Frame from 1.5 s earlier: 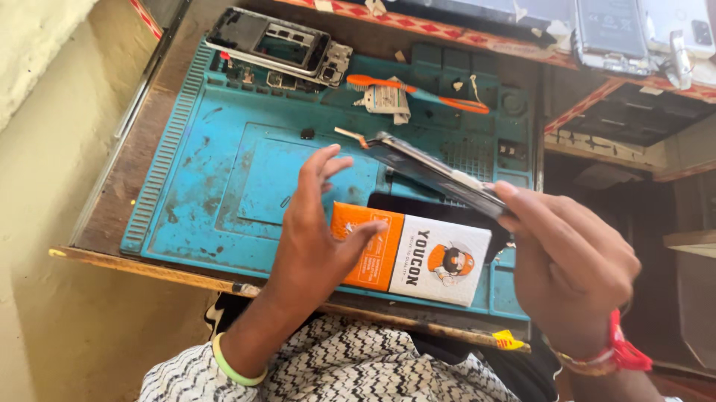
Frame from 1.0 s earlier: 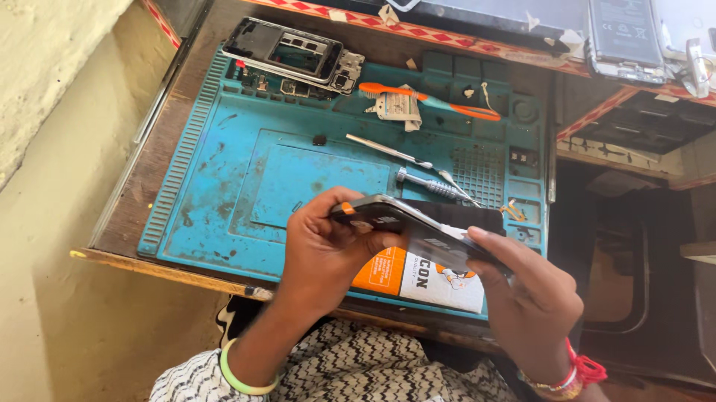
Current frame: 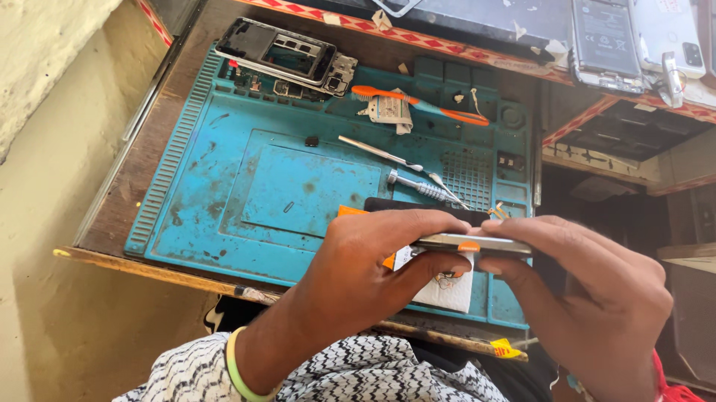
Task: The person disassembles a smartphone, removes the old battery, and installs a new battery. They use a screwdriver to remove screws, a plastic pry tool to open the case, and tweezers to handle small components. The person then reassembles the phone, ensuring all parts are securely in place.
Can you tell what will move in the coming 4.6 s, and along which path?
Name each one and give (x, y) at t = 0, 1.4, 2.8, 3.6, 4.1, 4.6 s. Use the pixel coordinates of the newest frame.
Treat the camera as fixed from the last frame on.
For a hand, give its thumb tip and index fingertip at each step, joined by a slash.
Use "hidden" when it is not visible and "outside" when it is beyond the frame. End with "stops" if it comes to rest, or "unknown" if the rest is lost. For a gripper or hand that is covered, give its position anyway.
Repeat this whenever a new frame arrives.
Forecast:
backless smartphone with printed black screen film: (468, 247) (473, 205) (485, 229) (402, 229) (396, 236) (399, 239)
left hand: (459, 262)/(460, 223) (484, 217)/(474, 180) (475, 237)/(478, 216) (401, 234)/(334, 167) (391, 231)/(344, 183) (399, 240)/(349, 192)
right hand: (486, 255)/(501, 218) (503, 205)/(516, 160) (500, 228)/(510, 195) (422, 257)/(430, 231) (428, 249)/(420, 230) (420, 260)/(418, 237)

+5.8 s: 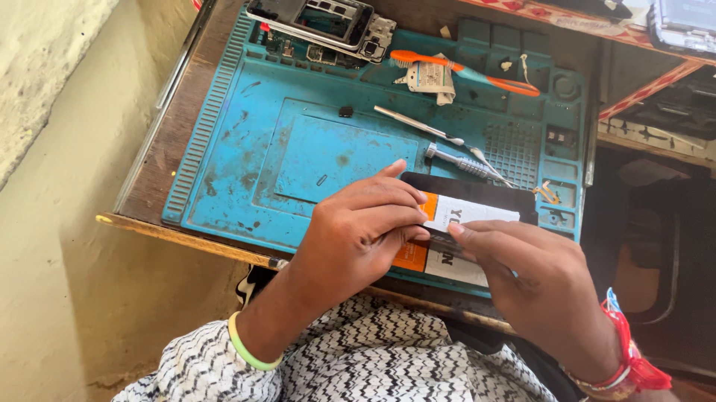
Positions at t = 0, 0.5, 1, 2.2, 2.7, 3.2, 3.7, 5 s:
backless smartphone with printed black screen film: (439, 239) (443, 237) (438, 240) (450, 240) (484, 246) (485, 248) (487, 247) (440, 235)
left hand: (422, 227)/(420, 216) (429, 242)/(431, 212) (428, 241)/(428, 220) (413, 233)/(410, 212) (482, 256)/(478, 240) (483, 258)/(482, 247) (479, 253)/(480, 248) (481, 255)/(492, 254)
right hand: (472, 248)/(459, 232) (467, 255)/(460, 223) (466, 256)/(452, 231) (495, 263)/(509, 206) (510, 262)/(514, 236) (498, 260)/(502, 237) (501, 266)/(507, 233) (513, 257)/(522, 242)

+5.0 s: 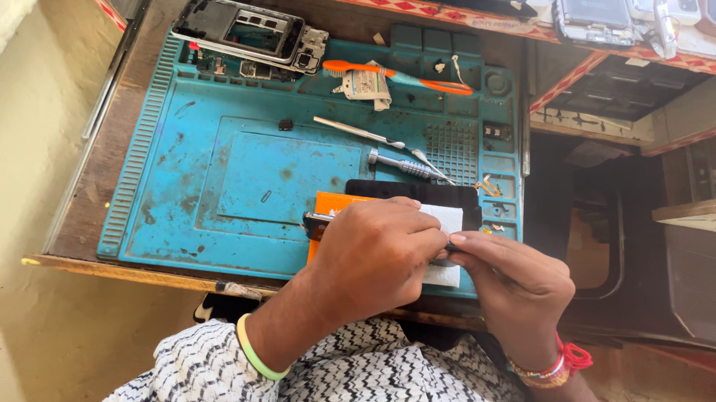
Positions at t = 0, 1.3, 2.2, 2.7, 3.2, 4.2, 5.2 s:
backless smartphone with printed black screen film: (386, 238) (451, 252) (433, 239) (415, 238) (385, 236) (397, 232) (448, 236)
left hand: (424, 254)/(433, 251) (436, 255)/(430, 235) (428, 244)/(426, 220) (396, 241)/(383, 215) (367, 245)/(364, 219) (376, 238)/(378, 221) (434, 252)/(439, 227)
right hand: (458, 251)/(463, 235) (486, 267)/(490, 227) (454, 247)/(464, 212) (448, 238)/(463, 203) (393, 243)/(391, 210) (414, 237)/(412, 228) (469, 245)/(473, 213)

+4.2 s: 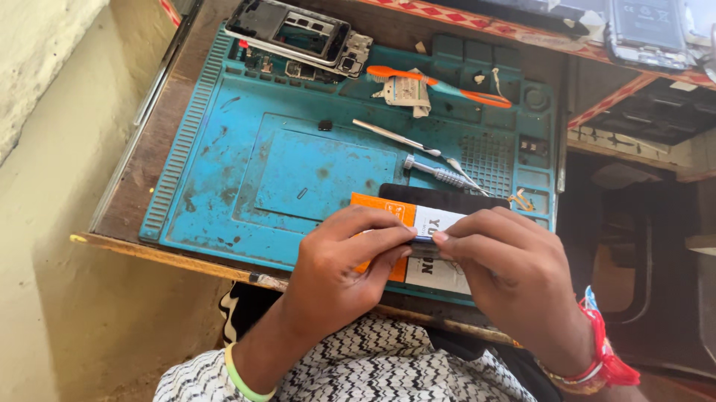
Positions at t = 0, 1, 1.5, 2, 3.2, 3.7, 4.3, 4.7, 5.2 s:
backless smartphone with printed black screen film: (425, 245) (476, 252) (481, 252) (486, 255) (476, 238) (472, 236) (471, 231) (467, 223) (424, 228)
left hand: (403, 249)/(407, 232) (462, 267)/(470, 243) (465, 259)/(477, 249) (468, 261)/(480, 245) (456, 239)/(470, 195) (458, 237)/(453, 201) (456, 227)/(449, 192) (461, 279)/(444, 174) (429, 216)/(470, 213)
right hand: (441, 250)/(440, 241) (496, 262)/(503, 230) (504, 267)/(510, 239) (517, 263)/(517, 243) (491, 241)/(508, 192) (502, 232)/(510, 204) (501, 235)/(507, 204) (515, 213)/(526, 178) (447, 148)/(444, 117)

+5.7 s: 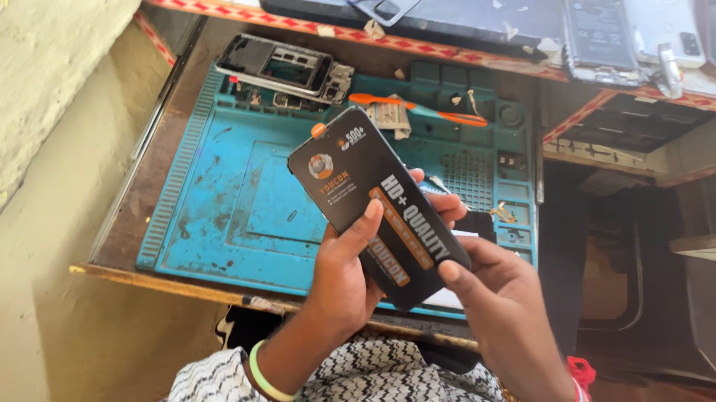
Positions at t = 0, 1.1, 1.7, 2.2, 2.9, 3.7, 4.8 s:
backless smartphone with printed black screen film: (380, 209) (372, 251) (425, 204) (390, 243) (407, 257) (384, 245) (361, 238)
left hand: (371, 197)/(411, 170) (293, 205)/(402, 168) (416, 246)/(399, 171) (362, 195)/(391, 179) (380, 214)/(409, 213) (360, 209)/(381, 193) (356, 214)/(346, 175)
right hand: (446, 265)/(431, 248) (423, 313)/(416, 300) (451, 297)/(470, 260) (434, 335)/(436, 305) (449, 292)/(466, 292) (414, 311)/(454, 287) (389, 309)/(421, 262)

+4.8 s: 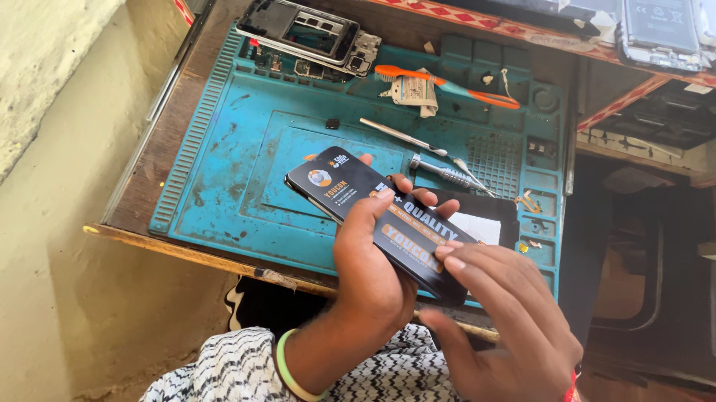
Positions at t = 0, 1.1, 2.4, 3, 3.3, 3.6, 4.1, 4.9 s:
backless smartphone with printed black screen film: (386, 223) (408, 208) (441, 228) (414, 235) (418, 232) (419, 231) (419, 230) (426, 232)
left hand: (381, 197)/(370, 155) (425, 221)/(420, 102) (303, 175)/(281, 113) (376, 272)/(387, 197) (379, 270)/(393, 224) (384, 270)/(396, 241) (386, 271)/(401, 245) (387, 273)/(405, 241)
right hand: (414, 302)/(454, 256) (484, 248)/(450, 237) (511, 248)/(504, 237) (458, 289)/(453, 248) (419, 291)/(412, 255) (426, 296)/(415, 246) (424, 295)/(414, 250) (422, 299)/(412, 251)

